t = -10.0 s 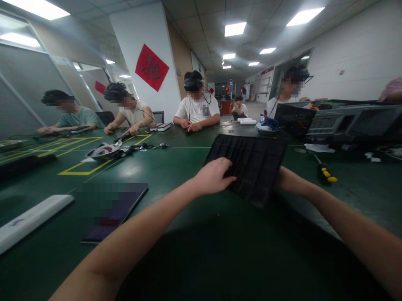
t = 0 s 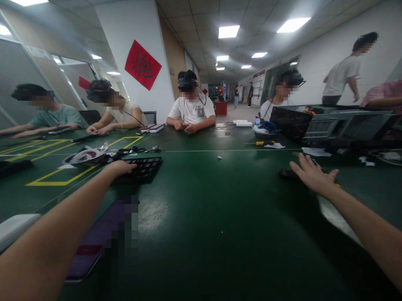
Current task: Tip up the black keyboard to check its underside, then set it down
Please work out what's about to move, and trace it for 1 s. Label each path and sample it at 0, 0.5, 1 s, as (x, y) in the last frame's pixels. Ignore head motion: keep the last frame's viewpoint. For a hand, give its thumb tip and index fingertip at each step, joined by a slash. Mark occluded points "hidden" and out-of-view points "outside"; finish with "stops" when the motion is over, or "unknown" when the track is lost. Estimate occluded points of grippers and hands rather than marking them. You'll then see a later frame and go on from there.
right hand: (291, 162)/(300, 155) (309, 158)/(319, 164) (295, 180)/(291, 168)

